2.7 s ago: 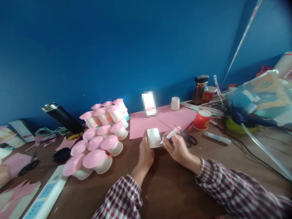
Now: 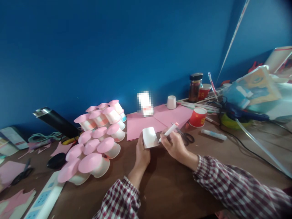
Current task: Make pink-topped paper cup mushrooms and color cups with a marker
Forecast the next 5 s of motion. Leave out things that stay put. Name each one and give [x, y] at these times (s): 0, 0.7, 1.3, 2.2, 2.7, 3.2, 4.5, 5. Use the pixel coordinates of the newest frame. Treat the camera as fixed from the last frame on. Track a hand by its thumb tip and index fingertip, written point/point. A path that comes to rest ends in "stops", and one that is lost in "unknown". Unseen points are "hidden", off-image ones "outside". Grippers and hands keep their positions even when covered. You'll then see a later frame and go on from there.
white paper cup: [150, 137] [145, 134] [151, 133] [148, 136] [149, 136] [148, 136] [147, 135] [149, 136]
white marker with pink end: [169, 131] [169, 139] [169, 141] [166, 144] [168, 139] [167, 140] [172, 137] [170, 137]
left hand: [152, 139]/[148, 131] [147, 137]/[145, 132] [152, 138]/[146, 130] [147, 141]/[146, 129] [147, 140]/[144, 129] [147, 141]/[144, 129] [147, 140]/[143, 128] [149, 138]/[145, 128]
right hand: [162, 135]/[162, 137] [159, 139]/[159, 134] [162, 139]/[160, 135] [158, 141]/[158, 137] [160, 135]/[160, 132] [160, 135]/[160, 131] [163, 137]/[162, 139] [161, 139]/[161, 142]

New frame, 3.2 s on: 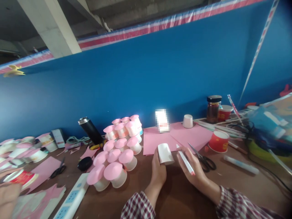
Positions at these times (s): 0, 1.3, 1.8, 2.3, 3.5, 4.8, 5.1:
white marker with pink end: [186, 161] [192, 159] [189, 159] [188, 159] [187, 157] stops
right hand: [179, 155]/[178, 150] [182, 158]/[181, 159] stops

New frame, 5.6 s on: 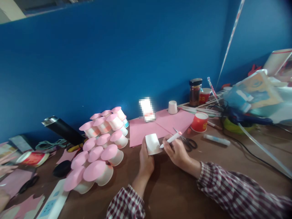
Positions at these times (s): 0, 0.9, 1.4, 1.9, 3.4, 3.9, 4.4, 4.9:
white paper cup: [153, 144] [152, 144] [151, 143] [152, 143] [152, 147] [149, 146] [145, 149] [147, 143]
white marker with pink end: [171, 139] [171, 140] [170, 140] [171, 139] [170, 141] [176, 132] [163, 154] [162, 143]
left hand: [154, 146]/[149, 135] [157, 146]/[151, 136] [156, 145]/[151, 138] [157, 145]/[153, 139] [140, 143]/[139, 136] [145, 143]/[139, 136] unknown
right hand: [164, 141]/[164, 144] [165, 141]/[165, 144] [164, 142]/[164, 146] [164, 140]/[165, 144] [164, 139]/[161, 134] [171, 131]/[175, 119] [155, 158]/[148, 151] [152, 150]/[155, 138]

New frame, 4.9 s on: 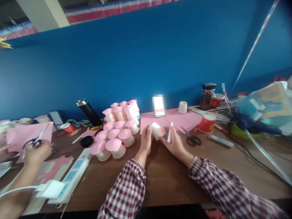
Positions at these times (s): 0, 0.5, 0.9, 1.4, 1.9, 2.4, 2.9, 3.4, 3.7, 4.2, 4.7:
white marker with pink end: [170, 133] [173, 131] [171, 134] [169, 135] [169, 135] [169, 134] [173, 135] [175, 136] [174, 138] stops
left hand: [150, 127]/[151, 124] [151, 128]/[156, 126] [150, 128]/[155, 128] [151, 128]/[157, 128] [150, 128]/[155, 127] [149, 128]/[157, 127] [149, 127]/[155, 127] [150, 127]/[157, 128] [152, 127]/[157, 130] [153, 127]/[158, 132] [152, 128]/[158, 130]
right hand: [160, 137]/[164, 128] [167, 130]/[168, 126] [164, 134]/[165, 128] [161, 138]/[163, 129] [161, 139]/[163, 128] [161, 138]/[163, 128] [169, 133]/[167, 127] [168, 135]/[166, 133] [167, 138]/[166, 136] stops

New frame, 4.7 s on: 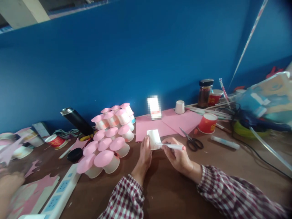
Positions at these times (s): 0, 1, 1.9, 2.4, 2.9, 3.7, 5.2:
white marker with pink end: [172, 146] [171, 146] [172, 145] [175, 143] [177, 138] [176, 139] [174, 140]
right hand: [165, 146]/[163, 145] [164, 146]/[162, 145] [165, 145]/[163, 146] [166, 142]/[165, 143] [169, 138]/[168, 140] [169, 139]/[167, 139] [167, 140]/[166, 138]

